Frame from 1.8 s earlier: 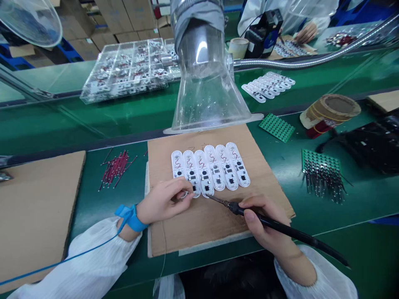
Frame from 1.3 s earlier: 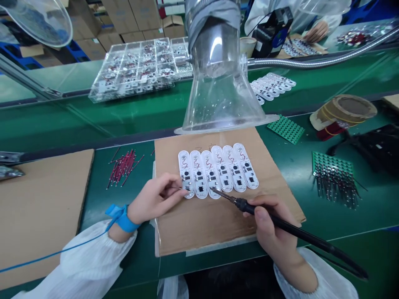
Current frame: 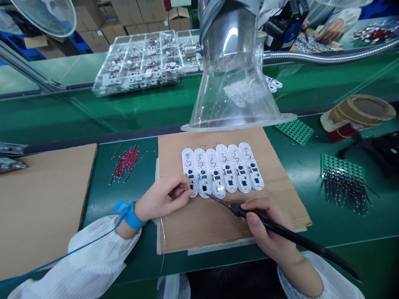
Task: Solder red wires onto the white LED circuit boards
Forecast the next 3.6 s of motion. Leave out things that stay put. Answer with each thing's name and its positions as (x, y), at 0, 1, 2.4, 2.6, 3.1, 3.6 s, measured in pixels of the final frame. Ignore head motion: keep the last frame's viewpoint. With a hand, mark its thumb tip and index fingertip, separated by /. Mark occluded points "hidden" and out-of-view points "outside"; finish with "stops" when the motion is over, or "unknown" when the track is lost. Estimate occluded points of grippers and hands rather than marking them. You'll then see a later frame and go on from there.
black soldering iron: (262, 221) (262, 220) (247, 217) (247, 217) (243, 216) (240, 215)
left hand: (189, 191)/(187, 193) (180, 188)/(179, 191) (182, 190)/(181, 193) stops
right hand: (244, 212)/(242, 209) (248, 213)/(244, 204) (231, 207)/(230, 205) (231, 208)/(229, 205) (228, 210)/(226, 206) (225, 212)/(223, 205)

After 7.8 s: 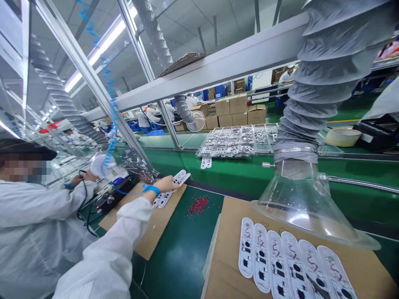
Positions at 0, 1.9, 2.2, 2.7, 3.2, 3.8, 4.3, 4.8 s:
thin solder wire: (143, 274) hidden outside (189, 298) (184, 298) outside outside (165, 278)
brown cardboard sheet: (293, 266) outside outside (296, 295) (266, 210) outside outside outside
white oval LED board: (183, 179) (208, 217) (220, 254) (218, 238) (218, 247) (218, 256) (238, 254) (238, 254)
white oval LED board: (178, 176) (202, 211) (211, 248) (209, 246) (206, 241) (204, 237) (229, 242) (278, 265)
left hand: (179, 186)/(175, 184) (198, 224)/(194, 218) (210, 266)/(207, 248) (213, 254)/(210, 239) unknown

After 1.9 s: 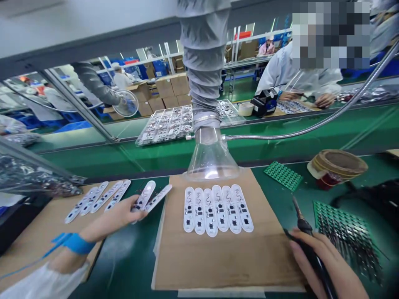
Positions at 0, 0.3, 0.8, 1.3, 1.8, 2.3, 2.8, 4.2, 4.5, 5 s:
black soldering iron: (310, 247) (299, 250) (322, 244) (265, 176) (309, 245) (276, 242) (268, 237) (242, 239) stops
thin solder wire: hidden (134, 290) (140, 276) (137, 279) (134, 283) (141, 279) (119, 275) hidden hidden (133, 269)
brown cardboard sheet: (221, 228) (220, 227) (222, 219) (202, 173) (217, 230) stops
white oval LED board: (158, 199) (173, 223) (165, 212) (168, 219) (170, 225) (187, 215) (187, 215) (220, 212) stops
white oval LED board: (144, 196) (157, 227) (141, 228) (143, 223) (144, 219) (172, 214) (203, 212) stops
white oval LED board: (118, 195) (118, 195) (118, 195) (118, 195) (118, 195) (118, 195) (118, 195) (158, 204) (189, 215) (189, 215)
white oval LED board: (107, 196) (107, 196) (107, 196) (107, 196) (107, 196) (107, 196) (107, 196) hidden (159, 195) (156, 204)
left hand: (147, 209)/(145, 205) (162, 238)/(162, 224) (158, 228)/(161, 216) unknown
right hand: (293, 244)/(289, 233) (277, 244)/(278, 229) (289, 237)/(298, 226) (250, 171)/(256, 162) (284, 240)/(289, 229) (257, 233)/(257, 224) (249, 237)/(250, 226) (228, 230)/(225, 222) (228, 230)/(226, 222) (227, 233)/(224, 224)

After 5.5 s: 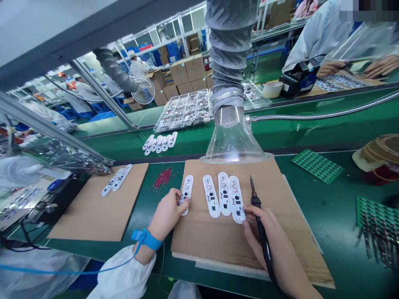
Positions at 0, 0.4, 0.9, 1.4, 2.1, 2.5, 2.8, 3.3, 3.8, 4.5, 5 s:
black soldering iron: (261, 227) (264, 222) (263, 223) (263, 220) (270, 230) (256, 209) (258, 217) (254, 214) (265, 222) (283, 241) (308, 226)
thin solder wire: (163, 253) (154, 231) (136, 245) (118, 259) hidden hidden hidden hidden (205, 206) (224, 215) (209, 186)
white oval LED board: (236, 199) (240, 196) (240, 197) (241, 196) (246, 199) (248, 197) (249, 200) (249, 200) (253, 202) (249, 202) (249, 202)
white oval LED board: (186, 194) (216, 196) stops
white oval LED board: (122, 177) (122, 177) (142, 176) (205, 199) stops
white oval LED board: (112, 182) (112, 182) (112, 182) (112, 178) (192, 198) (196, 197) (196, 197) (197, 196) (194, 206) stops
left hand: (186, 196)/(181, 197) (163, 180)/(165, 178) (147, 182)/(142, 184) (128, 180)/(121, 183) (194, 206)/(188, 205) (197, 204)/(192, 200) (200, 205)/(194, 194) (202, 202)/(197, 190) (205, 206)/(207, 212) (227, 216)/(223, 221) (207, 183)/(208, 186)
right hand: (246, 220)/(243, 209) (248, 217)/(248, 206) (248, 217)/(247, 205) (248, 218)/(248, 205) (254, 223)/(251, 210) (243, 205)/(243, 193) (243, 212)/(242, 196) (242, 207)/(241, 193) (252, 214)/(251, 198) (262, 222)/(260, 232) (291, 213)/(296, 206)

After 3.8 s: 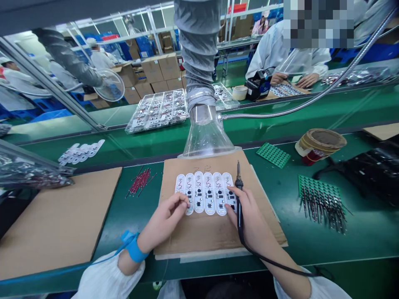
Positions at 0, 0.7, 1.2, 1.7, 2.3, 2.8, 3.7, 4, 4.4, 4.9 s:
black soldering iron: (239, 206) (253, 218) (270, 202) (269, 204) (270, 204) (269, 205) (264, 204) (264, 206) (273, 204) (257, 205)
thin solder wire: (187, 202) (205, 206) (190, 182) (195, 184) (195, 184) (196, 184) (196, 184) (196, 184) (195, 182) (192, 181)
left hand: (187, 202)/(189, 207) (208, 207)/(205, 212) (188, 180)/(189, 182) (192, 183)/(192, 187) (191, 183)/(192, 187) (193, 184)/(193, 188) (193, 183)/(193, 186) (193, 183)/(194, 186) (190, 181)/(191, 184) (189, 181)/(190, 183)
right hand: (229, 201)/(227, 188) (237, 206)/(236, 216) (257, 194)/(261, 188) (257, 196)/(257, 198) (256, 195)/(256, 198) (255, 197)/(256, 199) (251, 196)/(251, 198) (250, 197)/(251, 198) (259, 193)/(257, 197) (244, 195)/(244, 199)

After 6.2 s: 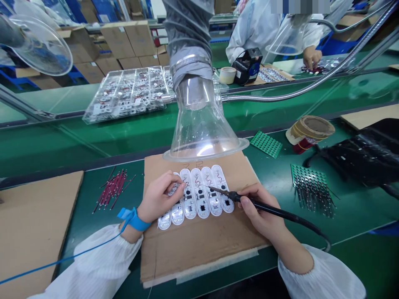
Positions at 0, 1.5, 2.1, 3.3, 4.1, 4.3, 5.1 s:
black soldering iron: (255, 203) (245, 204) (240, 204) (232, 201) (233, 203) (227, 204) (233, 204)
thin solder wire: (185, 184) (174, 191) (172, 191) (167, 186) (166, 186) (167, 187) (157, 182)
left hand: (182, 182)/(182, 186) (169, 191)/(169, 194) (168, 191)/(168, 194) (163, 185)/(163, 188) (162, 186)/(161, 189) (163, 186)/(162, 190) (154, 181)/(153, 185)
right hand: (239, 196)/(239, 197) (231, 197)/(231, 197) (227, 198)/(226, 197) (218, 195)/(218, 195) (220, 195)/(220, 196) (213, 197)/(214, 197) (219, 196)/(218, 195)

